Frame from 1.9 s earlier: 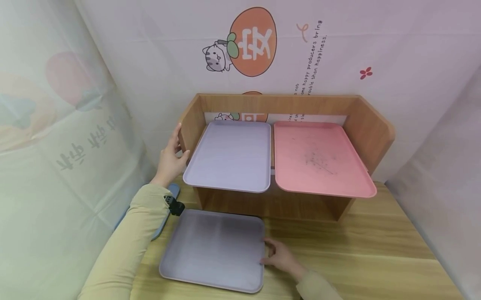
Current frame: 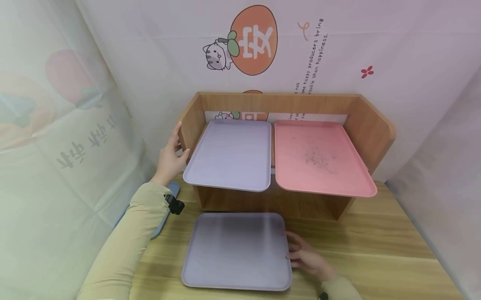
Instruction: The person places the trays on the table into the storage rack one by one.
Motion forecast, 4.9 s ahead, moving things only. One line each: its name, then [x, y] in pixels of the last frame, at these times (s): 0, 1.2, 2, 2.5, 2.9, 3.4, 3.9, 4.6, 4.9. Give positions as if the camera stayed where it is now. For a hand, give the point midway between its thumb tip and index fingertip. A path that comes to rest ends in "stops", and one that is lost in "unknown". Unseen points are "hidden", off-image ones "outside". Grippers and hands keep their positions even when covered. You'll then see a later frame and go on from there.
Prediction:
grayish purple plastic tray: [238, 249] [263, 226] [268, 217] [265, 216] [260, 217] [255, 217] [254, 217] [251, 220] [249, 222]
right hand: [287, 244] [313, 235] [308, 234] [303, 235] [295, 238] [298, 233] [302, 223] [296, 236] [294, 241]

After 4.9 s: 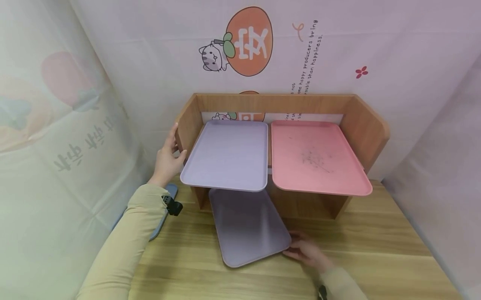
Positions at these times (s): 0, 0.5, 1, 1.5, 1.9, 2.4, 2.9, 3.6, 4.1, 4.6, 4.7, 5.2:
grayish purple plastic tray: [247, 222] [240, 221] [234, 216] [231, 212] stops
right hand: [292, 240] [282, 244] [274, 242] [271, 233] [267, 226] [275, 229] [308, 231] [395, 155] [384, 136] stops

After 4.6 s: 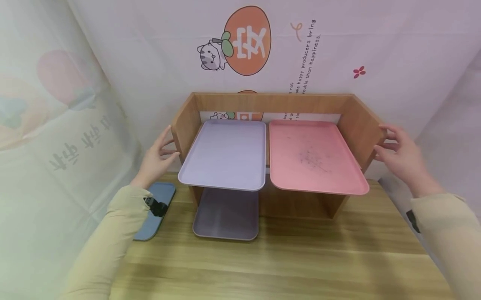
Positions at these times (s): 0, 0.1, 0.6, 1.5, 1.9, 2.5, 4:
blue plastic tray: [153, 218] [153, 218] [153, 218] [150, 207] [155, 208] [166, 211] [169, 212]
left hand: [178, 140] [173, 145] [150, 201] [152, 231] [160, 233] [174, 236] [162, 230]

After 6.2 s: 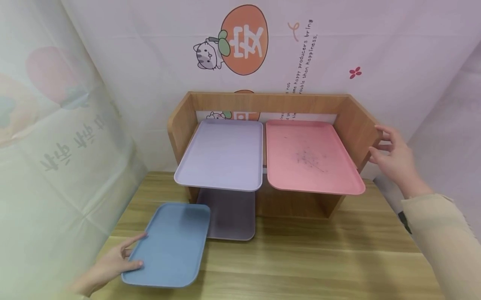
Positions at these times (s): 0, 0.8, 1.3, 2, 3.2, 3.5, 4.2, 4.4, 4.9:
blue plastic tray: [171, 243] [234, 233] [276, 232] [296, 239] [297, 222] [296, 215] [296, 214] stops
left hand: [153, 244] [214, 234] [258, 234] [278, 240] [276, 238] [274, 231] [275, 233] [275, 231] [274, 225]

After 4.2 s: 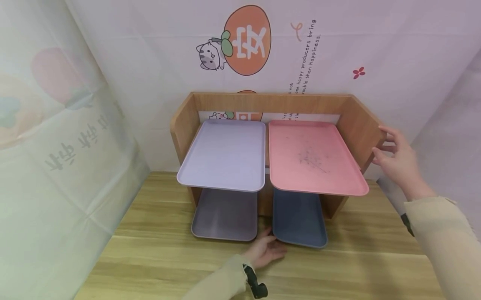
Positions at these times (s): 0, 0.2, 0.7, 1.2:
left hand: [277, 233] [277, 232] [276, 225] [277, 220]

